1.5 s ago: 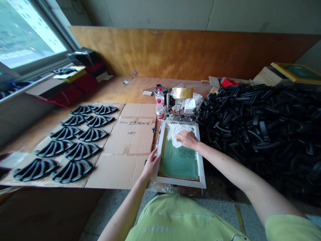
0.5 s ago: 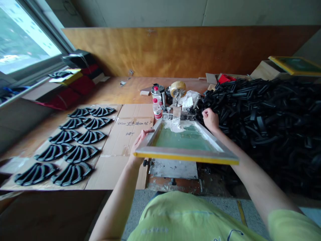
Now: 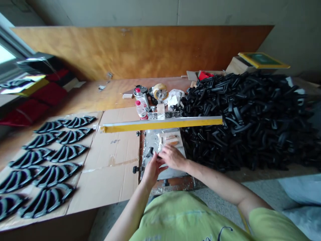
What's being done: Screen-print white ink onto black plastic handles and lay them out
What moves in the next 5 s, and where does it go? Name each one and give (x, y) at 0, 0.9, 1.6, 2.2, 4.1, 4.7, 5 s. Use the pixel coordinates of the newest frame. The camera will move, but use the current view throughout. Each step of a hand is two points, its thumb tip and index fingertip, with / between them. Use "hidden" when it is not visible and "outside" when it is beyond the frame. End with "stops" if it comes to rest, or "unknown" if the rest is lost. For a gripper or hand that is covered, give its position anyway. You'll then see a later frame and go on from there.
screen printing frame with green mesh: (162, 123) (162, 123) (165, 143) (166, 152) (173, 118) (173, 122) (168, 149)
small wooden squeegee: (161, 110) (161, 110) (160, 121) (159, 140) (155, 116) stops
black plastic handle: (157, 157) (126, 167) stops
black plastic handle: hidden (166, 140) hidden hidden (124, 175) hidden hidden
black plastic handle: hidden hidden hidden hidden (182, 133) (163, 141) hidden
left hand: (155, 151)/(160, 154) (125, 130)/(132, 130) unknown
right hand: (162, 156)/(161, 154) (169, 142)/(165, 141) (166, 123)/(164, 114) (167, 140)/(166, 142) (183, 134)/(183, 131) (171, 143)/(164, 142) (191, 128)/(186, 128)

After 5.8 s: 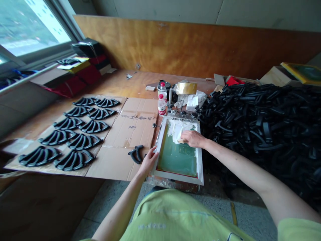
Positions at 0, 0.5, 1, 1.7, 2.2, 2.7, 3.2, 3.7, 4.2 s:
screen printing frame with green mesh: (179, 149) (179, 149) (199, 119) (197, 120) (197, 120) (187, 143) (179, 149) (179, 150) (185, 142)
small wooden squeegee: (181, 137) (180, 126) (186, 108) (186, 108) (186, 108) (186, 108) (181, 126) (179, 139) (186, 110)
black plastic handle: hidden hidden (183, 138) (128, 159) (133, 159) stops
black plastic handle: hidden hidden hidden (223, 141) (182, 138) hidden hidden hidden hidden
left hand: (159, 152)/(157, 147) (158, 151)/(156, 145) (153, 113)/(158, 112) (129, 160)/(132, 167) (146, 130)/(146, 134) (152, 131)/(158, 131) (159, 150)/(157, 143) (159, 149)/(157, 144) (150, 130)/(157, 130)
right hand: (183, 139)/(181, 141) (180, 130)/(176, 123) (193, 135)/(193, 130) (223, 143)/(219, 139) (184, 140)/(181, 140) (202, 130)/(198, 128) (180, 129)/(179, 129) (182, 139)/(179, 140) (200, 112)/(200, 109)

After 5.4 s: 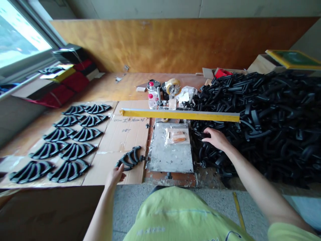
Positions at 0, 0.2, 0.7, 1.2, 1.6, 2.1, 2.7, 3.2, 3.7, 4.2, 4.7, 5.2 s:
screen printing frame with green mesh: (180, 115) (180, 115) (176, 135) (173, 147) (173, 147) (172, 148) (178, 115) (178, 115) (178, 115) (178, 115) (181, 119) (172, 147)
small wooden squeegee: (173, 104) (173, 104) (173, 104) (167, 122) (166, 133) (166, 117) (169, 106) stops
black plastic handle: (206, 135) (176, 134) hidden hidden hidden hidden (174, 134) (118, 172) (116, 170) (116, 171) stops
black plastic handle: hidden hidden hidden hidden hidden hidden hidden hidden (188, 131) (172, 134) (171, 136) hidden
left hand: (126, 161)/(126, 167) (135, 135)/(137, 138) (134, 128)/(145, 128) (152, 151)/(150, 146) (152, 151)/(152, 147) (149, 148)/(148, 142) (152, 130)/(159, 131) (126, 171)/(132, 170) (127, 163)/(128, 171) (135, 122)/(141, 121) (139, 115)/(143, 112) (145, 146)/(149, 143)
right hand: (202, 139)/(201, 135) (179, 136)/(178, 135) (191, 129)/(188, 127) (171, 126)/(170, 126) (174, 134)/(173, 136) (170, 119)/(165, 109) (179, 138)/(178, 136) (212, 143)/(209, 140) (190, 130)/(191, 131) (172, 137)/(170, 128) (169, 139)/(167, 130) (195, 128)/(192, 126)

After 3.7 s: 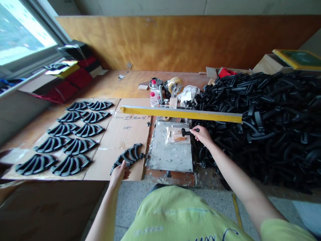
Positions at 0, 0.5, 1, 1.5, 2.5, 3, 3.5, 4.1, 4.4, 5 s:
screen printing frame with green mesh: (181, 114) (181, 114) (184, 118) (174, 146) (174, 146) (174, 146) (191, 115) (182, 114) stops
small wooden squeegee: (173, 103) (173, 103) (173, 103) (173, 103) (171, 135) (171, 124) (175, 103) stops
black plastic handle: (189, 131) (173, 133) (171, 135) hidden hidden hidden (177, 134) (150, 150) (119, 179) hidden
left hand: (127, 160)/(129, 168) (136, 120)/(142, 119) (140, 113)/(144, 110) (145, 144)/(149, 141) (152, 150)/(152, 146) (151, 149)/(150, 144) (137, 113)/(147, 114) (151, 153)/(157, 154) (120, 175)/(126, 176) (114, 171)/(120, 175)
right hand: (191, 130)/(192, 131) (173, 136)/(171, 127) (170, 138)/(168, 129) (196, 128)/(194, 126) (175, 136)/(175, 138) (172, 127)/(169, 122) (193, 123)/(193, 122) (159, 152)/(159, 152) (135, 161)/(135, 159) (127, 164)/(130, 159)

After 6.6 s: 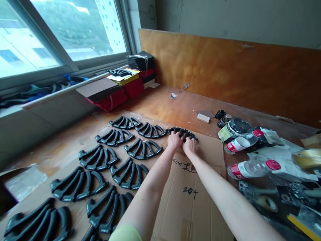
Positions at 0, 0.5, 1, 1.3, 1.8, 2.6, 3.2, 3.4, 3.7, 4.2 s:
screen printing frame with green mesh: (307, 224) (307, 224) (307, 224) (307, 224) (307, 224) outside outside outside outside outside
left hand: (183, 137)/(179, 135) (182, 178)/(179, 170) outside outside outside unknown
right hand: (183, 141)/(186, 141) (192, 173)/(191, 166) outside outside outside unknown

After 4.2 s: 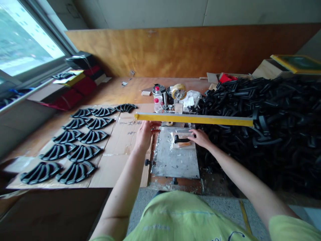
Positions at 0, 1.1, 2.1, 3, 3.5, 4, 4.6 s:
screen printing frame with green mesh: (193, 119) (188, 121) (183, 145) (179, 151) (180, 151) (194, 120) (179, 123)
small wooden squeegee: (179, 108) (179, 108) (179, 108) (178, 141) (177, 134) (179, 109) (179, 109)
black plastic handle: (182, 139) (137, 159) hidden (134, 157) stops
black plastic handle: hidden (187, 135) hidden hidden hidden (182, 139) (125, 164)
left hand: (145, 116)/(154, 116) (138, 143)/(139, 147) (148, 135)/(155, 136) (159, 153)/(158, 148) (159, 153)/(157, 147) (146, 118)/(154, 118) (131, 163)/(136, 166)
right hand: (191, 134)/(192, 131) (190, 135)/(186, 132) (204, 130)/(200, 131) (182, 141)/(181, 142) (178, 136)/(175, 132) (191, 135)/(191, 129) (219, 141)/(215, 139)

